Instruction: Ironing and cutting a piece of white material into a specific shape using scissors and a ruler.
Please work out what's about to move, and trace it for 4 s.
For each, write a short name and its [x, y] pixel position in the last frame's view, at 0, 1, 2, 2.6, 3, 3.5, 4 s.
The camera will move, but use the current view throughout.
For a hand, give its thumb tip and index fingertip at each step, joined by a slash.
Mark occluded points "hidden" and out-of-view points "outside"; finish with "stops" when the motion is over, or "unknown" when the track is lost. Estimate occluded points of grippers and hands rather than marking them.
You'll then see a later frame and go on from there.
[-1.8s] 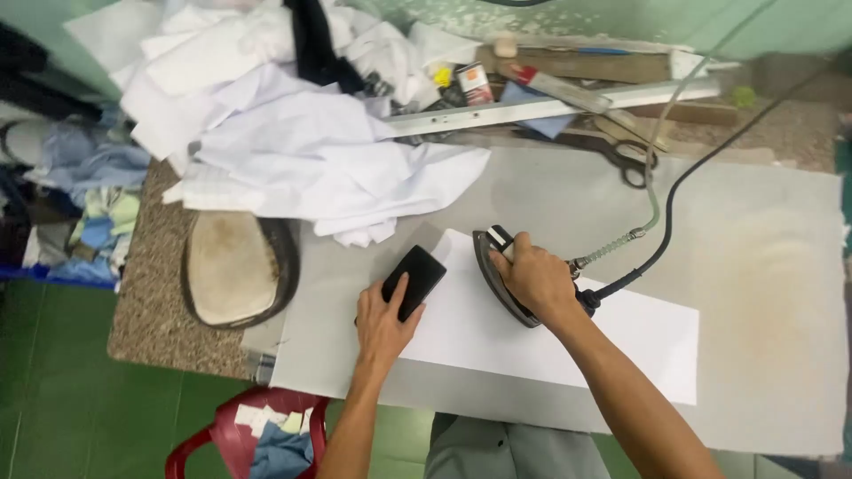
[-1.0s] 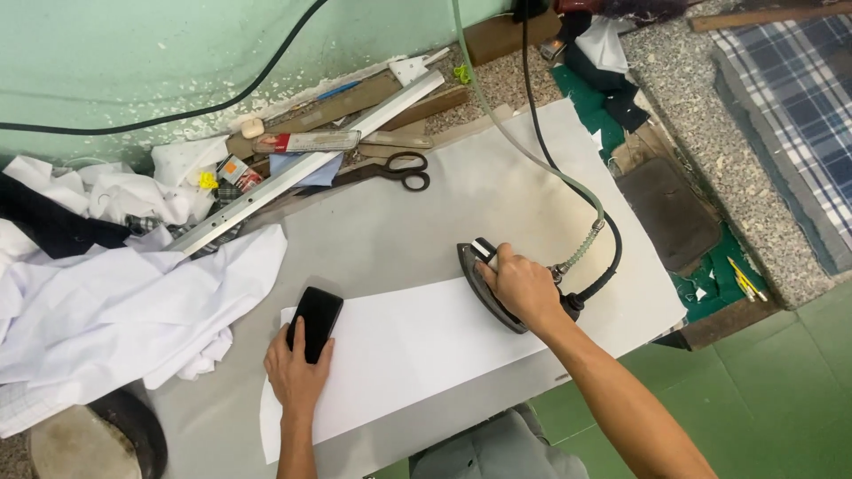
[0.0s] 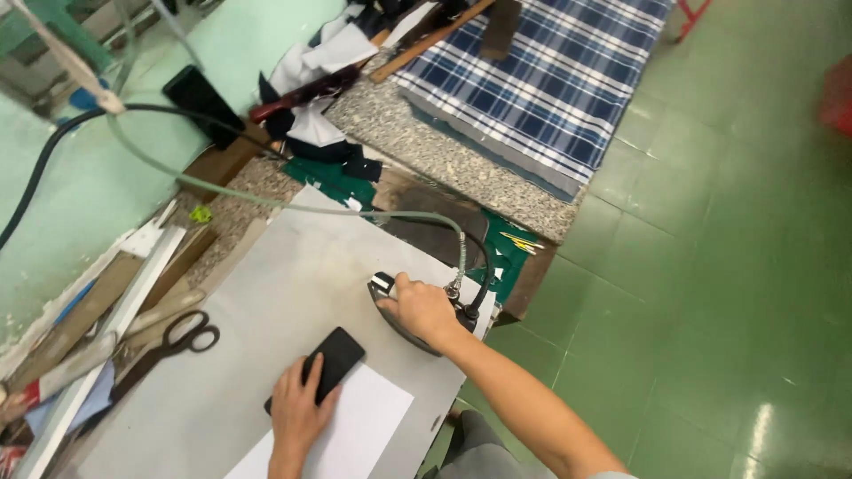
steam iron: [413, 314] [407, 309] [294, 451] [343, 442] [388, 386] [404, 373] [446, 243]
black rectangular block: [319, 371] [268, 467] outside outside outside outside outside
left hand: [338, 386]/[319, 356] outside/[258, 458] outside outside outside outside outside
right hand: [379, 303]/[404, 292] [378, 295]/[405, 285] [254, 466]/[269, 435] [319, 447]/[334, 424] [367, 384]/[384, 366] [379, 366]/[396, 350] [427, 232]/[445, 222]

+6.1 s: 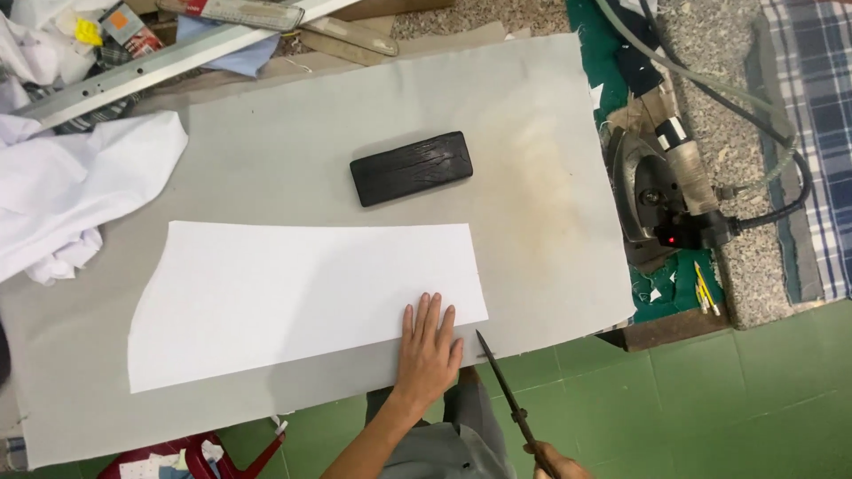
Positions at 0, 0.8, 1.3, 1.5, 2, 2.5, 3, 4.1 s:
large dark tailor's scissors: hidden [505, 388] [499, 375] [499, 376] [496, 353] [494, 352] [489, 334] [488, 333]
left hand: [460, 336]/[452, 309] [472, 326]/[473, 321] stops

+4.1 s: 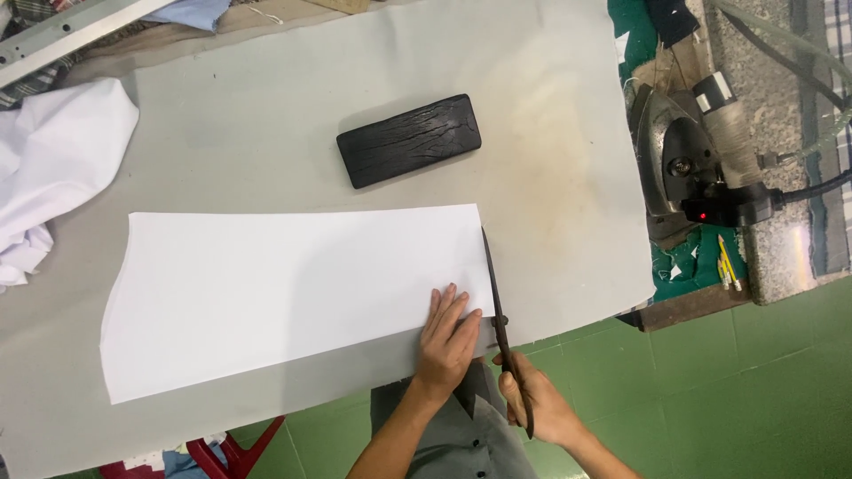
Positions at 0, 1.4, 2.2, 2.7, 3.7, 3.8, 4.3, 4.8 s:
black rectangular block: [409, 141] [409, 141] [409, 141] [409, 141] [409, 141] [409, 141] [409, 141] [402, 115]
large dark tailor's scissors: [501, 321] [525, 267] [537, 81] stops
left hand: [476, 317]/[479, 313] [475, 313]/[476, 310] [443, 300]/[449, 303] [457, 267]/[461, 265] [101, 360]/[116, 363] [94, 371]/[109, 368] [477, 243]/[447, 201] [469, 124]/[438, 62]
right hand: [502, 373]/[490, 365] [514, 321]/[522, 302] [444, 159]/[441, 123] [383, 329]/[385, 290] [459, 325]/[443, 319] [471, 331]/[452, 321] [696, 146]/[729, 116] [680, 121]/[701, 110]

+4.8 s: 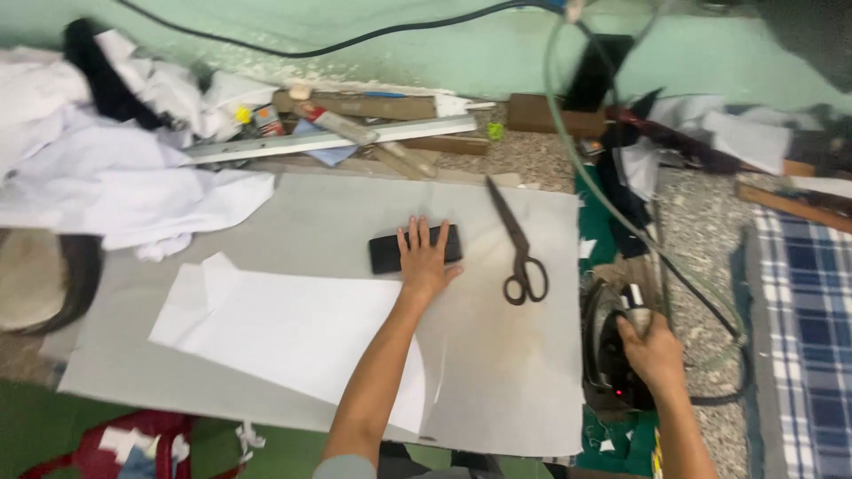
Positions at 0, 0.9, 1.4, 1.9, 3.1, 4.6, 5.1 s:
steam iron: [620, 346] [497, 347] [172, 360] [280, 375] [337, 355] [615, 367] [615, 350]
black rectangular block: [415, 249] [178, 354] [51, 399] [187, 350] [223, 321] [368, 370] [343, 343]
left hand: [463, 269]/[452, 225] [217, 356]/[199, 331] [92, 404]/[64, 383] [222, 366]/[220, 338] [252, 326]/[243, 298] [385, 382]/[379, 347] [369, 343]/[350, 319]
right hand: [619, 320]/[646, 319] [493, 343]/[521, 312] [125, 376]/[144, 345] [243, 368]/[276, 364] [320, 330]/[351, 330] [612, 349]/[644, 356] [607, 317]/[638, 316]

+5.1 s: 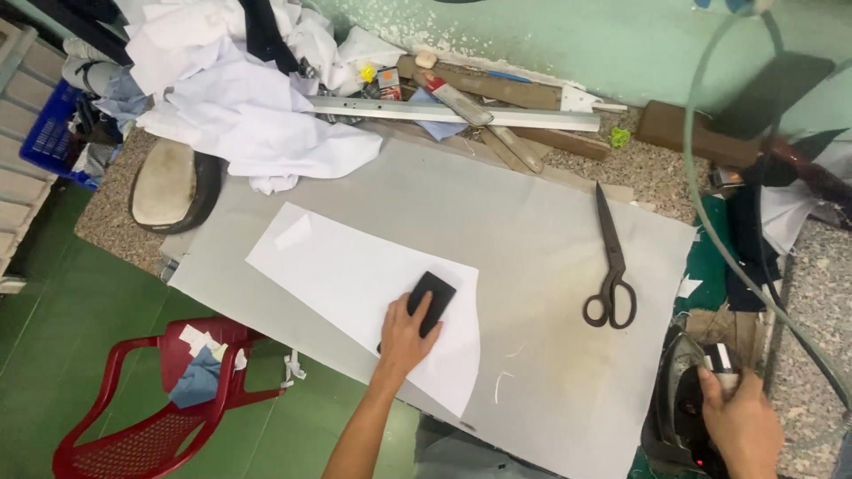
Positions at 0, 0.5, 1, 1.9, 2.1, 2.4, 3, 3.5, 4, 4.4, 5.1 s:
black rectangular block: [419, 313] [465, 255] [479, 231] [474, 225] stops
large dark tailor's scissors: [614, 259] [616, 265] [620, 299] outside outside outside outside [431, 472] [432, 472] [440, 470] [453, 445]
left hand: [441, 320]/[429, 292] [481, 273]/[482, 249] [506, 370]/[510, 353] [469, 267]/[465, 235] [465, 276]/[467, 248] [432, 395]/[437, 373] [448, 400]/[451, 400] [449, 409]/[450, 408] stops
right hand: [702, 369]/[740, 378] [606, 310]/[616, 279] [601, 329]/[626, 318] outside outside outside outside outside outside outside outside

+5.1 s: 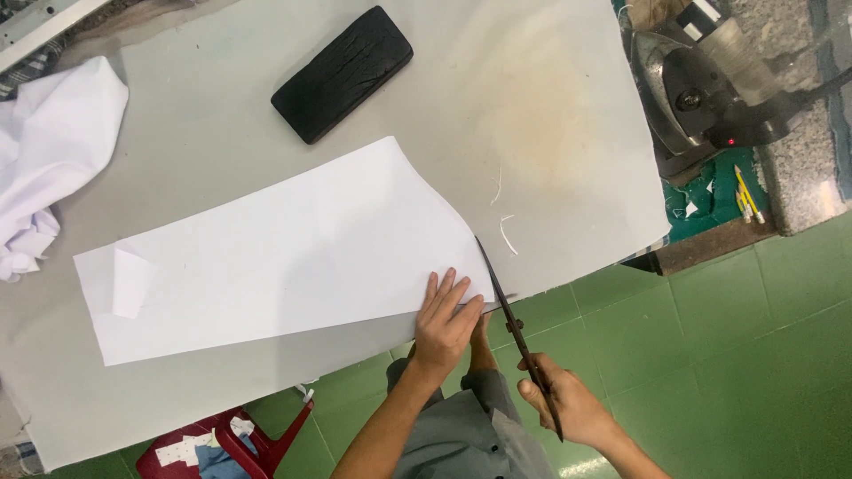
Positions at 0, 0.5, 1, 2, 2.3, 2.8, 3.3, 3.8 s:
large dark tailor's scissors: [514, 326] [514, 315] [518, 313] [513, 292] [516, 291] [512, 282] [511, 275] [503, 266]
right hand: [520, 382]/[517, 377] [526, 370]/[515, 364] [537, 365]/[519, 356] [531, 344]/[520, 335] [538, 339]/[521, 332] [532, 332]/[523, 324] [530, 326]/[532, 329] [521, 318]/[535, 324]

